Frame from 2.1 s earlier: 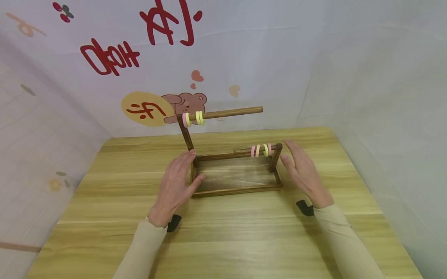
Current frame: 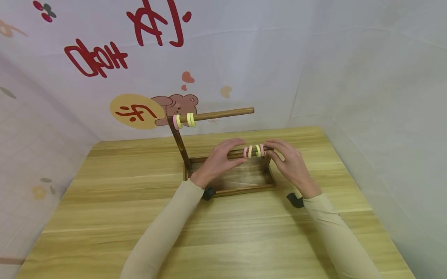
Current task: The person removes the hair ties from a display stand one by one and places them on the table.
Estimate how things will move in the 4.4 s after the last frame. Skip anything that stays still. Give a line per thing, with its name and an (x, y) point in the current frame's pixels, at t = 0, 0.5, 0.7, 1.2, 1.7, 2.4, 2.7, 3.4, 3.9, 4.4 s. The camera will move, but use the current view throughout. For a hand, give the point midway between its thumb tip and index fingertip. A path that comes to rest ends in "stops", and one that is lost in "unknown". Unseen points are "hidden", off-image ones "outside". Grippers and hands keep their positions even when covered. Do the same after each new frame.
pink hair tie: (245, 152) (244, 152) (244, 152) (240, 152) (237, 152) (230, 153) (226, 154) (216, 159) (210, 166) (201, 175)
left hand: (247, 152) (248, 154) (248, 154) (242, 154) (240, 154) (233, 154) (228, 155) (220, 160) (213, 169) (204, 178)

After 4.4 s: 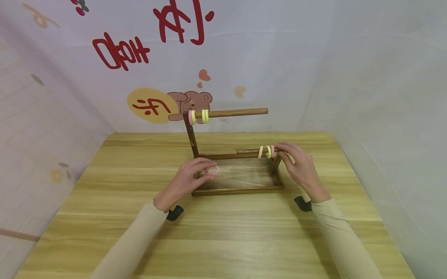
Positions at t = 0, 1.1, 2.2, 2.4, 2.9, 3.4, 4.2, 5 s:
pink hair tie: (212, 170) (202, 190) (198, 204) (197, 207) (197, 210) stops
left hand: (215, 174) (205, 193) (200, 208) (200, 210) (199, 212) (201, 212) (223, 186) (248, 161)

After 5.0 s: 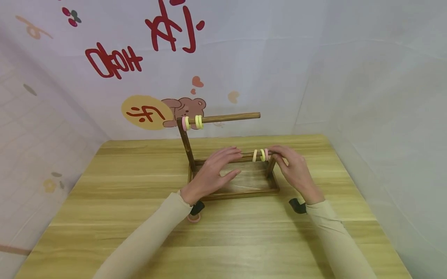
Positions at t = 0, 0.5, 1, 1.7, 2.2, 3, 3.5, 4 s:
left hand: (242, 165) (250, 160) (256, 158) (257, 158) (256, 158) (252, 158) (250, 158) (247, 158)

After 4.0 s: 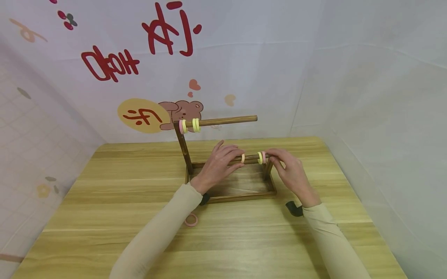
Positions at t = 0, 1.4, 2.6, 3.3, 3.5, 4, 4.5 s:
peach hair tie: (243, 158) (235, 158) (232, 160) (229, 160) (227, 160) (222, 163) (220, 172)
left hand: (244, 160) (238, 160) (233, 161) (231, 161) (229, 161) (224, 165) (223, 175)

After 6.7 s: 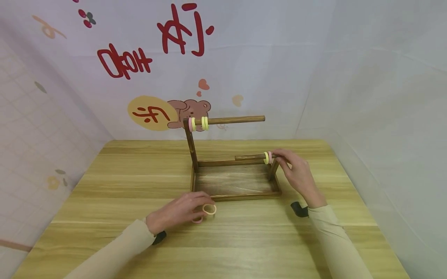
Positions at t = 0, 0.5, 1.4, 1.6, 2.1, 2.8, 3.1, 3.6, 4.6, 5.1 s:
peach hair tie: (210, 208) (210, 213) (210, 217) stops
left hand: (211, 212) (212, 217) (212, 219) (213, 218) (218, 201) (233, 172) (241, 166) (251, 158) (266, 156) (269, 159)

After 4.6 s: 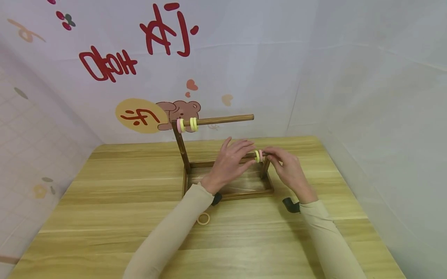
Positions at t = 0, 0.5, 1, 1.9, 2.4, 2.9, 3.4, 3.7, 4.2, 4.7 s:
yellow hair tie: (257, 157) (257, 157) (258, 157) (257, 157) (255, 157) (253, 156) (252, 156) (249, 155) stops

